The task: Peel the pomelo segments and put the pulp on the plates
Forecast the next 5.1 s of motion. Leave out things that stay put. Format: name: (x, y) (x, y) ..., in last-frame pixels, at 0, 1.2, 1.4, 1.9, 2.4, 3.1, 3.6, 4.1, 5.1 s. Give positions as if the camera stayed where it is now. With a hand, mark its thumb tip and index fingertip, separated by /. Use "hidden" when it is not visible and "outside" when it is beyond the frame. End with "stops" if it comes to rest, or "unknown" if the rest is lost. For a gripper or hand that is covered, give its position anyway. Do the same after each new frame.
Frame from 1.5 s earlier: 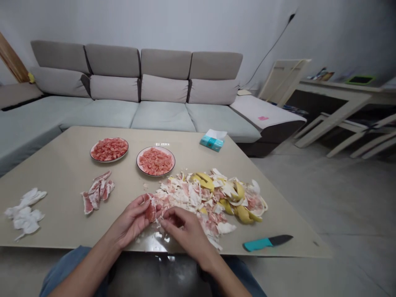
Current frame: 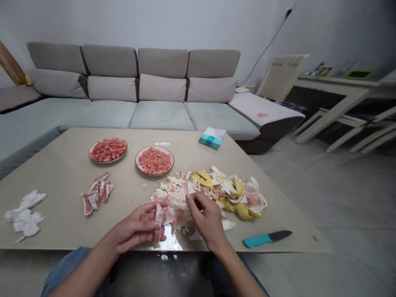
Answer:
pink pomelo segment: (158, 218) (154, 210) (153, 215) (155, 214) (155, 213) (157, 214) (157, 213) (160, 212) (149, 215)
left hand: (158, 224)/(166, 204) (153, 203)/(147, 208) (154, 202)/(154, 208) (161, 216)/(163, 211) (162, 214)/(161, 212) (161, 214)/(161, 210) (161, 214)/(160, 208) (159, 211)/(161, 207) (155, 213)/(158, 220)
right hand: (188, 196)/(190, 208) (168, 216)/(161, 201) (165, 218)/(156, 212) (164, 216)/(162, 213) (162, 214)/(166, 214) (166, 210)/(165, 215) (166, 209)/(167, 209) (169, 206)/(168, 206) (159, 217)/(157, 211)

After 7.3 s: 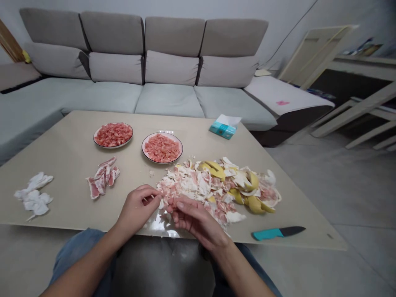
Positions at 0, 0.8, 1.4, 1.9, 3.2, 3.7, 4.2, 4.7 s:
pink pomelo segment: (156, 200) (162, 197) (155, 188) (145, 182) (162, 190) (164, 197) (164, 194) (162, 198)
left hand: (161, 195)/(163, 202) (167, 195)/(168, 200) (164, 182)/(165, 193) (151, 178)/(153, 171) (168, 193)/(165, 184) (166, 188)/(171, 185) (169, 194)/(172, 184) (166, 187)/(170, 186)
right hand: (177, 204)/(169, 203) (183, 200)/(175, 200) (170, 153)/(171, 153) (165, 140)/(167, 136) (167, 190)/(167, 192) (169, 197)/(173, 203) (166, 197)/(170, 205) (166, 202)/(168, 211)

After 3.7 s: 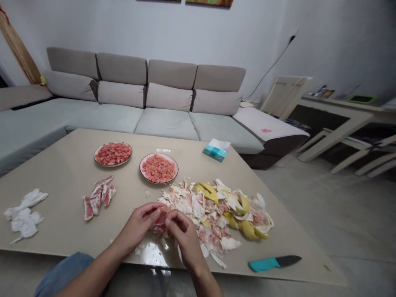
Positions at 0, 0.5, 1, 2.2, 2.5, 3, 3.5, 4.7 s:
pink pomelo segment: (160, 219) (160, 216) (158, 220) (156, 200) (152, 195) (143, 195) (146, 199) (149, 201)
left hand: (162, 210)/(167, 206) (165, 215)/(167, 205) (162, 208)/(166, 208) (164, 202)/(164, 199) (155, 199)/(160, 194) (151, 197)/(153, 196) (151, 199)/(156, 197) (147, 201)/(155, 200)
right hand: (165, 219)/(168, 225) (162, 218)/(165, 227) (162, 223)/(163, 233) (166, 196)/(163, 196) (167, 177)/(164, 177) (152, 192)/(145, 191) (164, 191)/(163, 195) (159, 198)/(157, 201)

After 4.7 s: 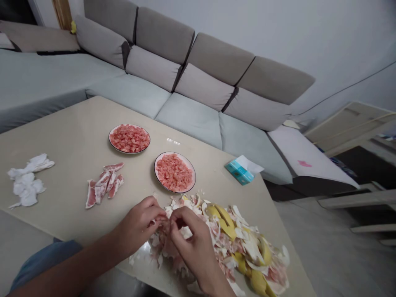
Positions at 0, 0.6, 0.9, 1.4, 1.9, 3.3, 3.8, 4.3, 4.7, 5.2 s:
pink pomelo segment: (162, 221) (163, 217) (160, 217) (167, 223) (163, 214) (154, 207) (160, 216) (164, 215) (162, 212) (156, 211)
left hand: (159, 219)/(169, 221) (169, 224)/(168, 219) (168, 225)/(168, 220) (170, 227)/(169, 225) (166, 207)/(168, 215) (160, 201)/(159, 204) (168, 219)/(167, 219) (167, 208)/(171, 216) (165, 204)/(168, 210) (162, 198)/(166, 201)
right hand: (176, 223)/(173, 228) (173, 228)/(173, 219) (169, 227)/(168, 221) (177, 222)/(171, 228) (183, 194)/(177, 195) (177, 207)/(174, 217) (168, 216)/(167, 216) (179, 208)/(173, 214) (177, 210)/(174, 209) (183, 198)/(179, 195)

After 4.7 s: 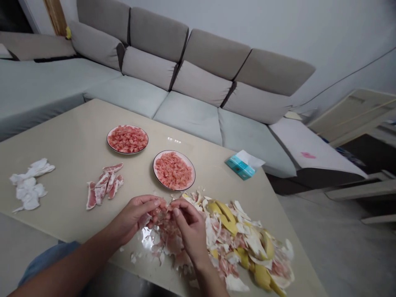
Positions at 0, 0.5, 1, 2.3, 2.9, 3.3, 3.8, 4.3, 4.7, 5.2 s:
pink pomelo segment: (159, 210) (154, 209) (153, 209) (155, 201) (153, 200) (151, 195) (155, 202) (162, 205) (156, 201) (161, 207)
left hand: (162, 202)/(166, 207) (159, 196)/(164, 199) (159, 195)/(164, 200) (157, 194)/(158, 194) (156, 194)/(157, 192) (159, 196)/(157, 191) (163, 205)/(162, 199) (162, 202)/(161, 199) (157, 196)/(156, 192) (163, 203)/(163, 208)
right hand: (174, 207)/(172, 207) (181, 195)/(177, 192) (167, 195)/(162, 191) (159, 201)/(160, 200) (165, 197)/(168, 201) (176, 184)/(173, 180) (164, 204)/(161, 203) (173, 202)/(169, 200) (175, 200)/(171, 198) (170, 202)/(166, 199)

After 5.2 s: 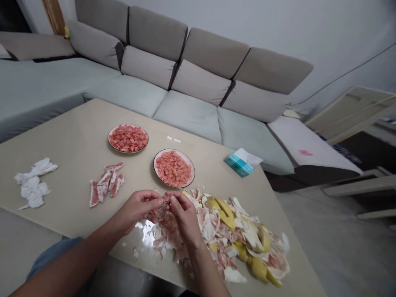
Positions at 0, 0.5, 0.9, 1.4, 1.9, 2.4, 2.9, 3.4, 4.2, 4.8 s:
pink pomelo segment: (162, 203) (155, 201) (152, 202) (157, 205) (156, 203) (153, 205) (155, 204) (165, 212) (172, 217) (168, 215)
left hand: (165, 199)/(164, 204) (161, 202)/(162, 205) (160, 203)/(162, 206) (165, 206)/(164, 211) (162, 202)/(159, 205) (160, 197)/(159, 200) (161, 197)/(160, 202) (170, 213)/(174, 205) (172, 215)/(170, 211) (169, 211)/(169, 205)
right hand: (171, 198)/(167, 195) (162, 202)/(162, 201) (166, 205)/(164, 206) (168, 201)/(165, 206) (166, 196)/(164, 202) (174, 185)/(172, 184) (164, 202)/(162, 195) (191, 219)/(188, 216) (182, 211)/(178, 210) (173, 218)/(175, 211)

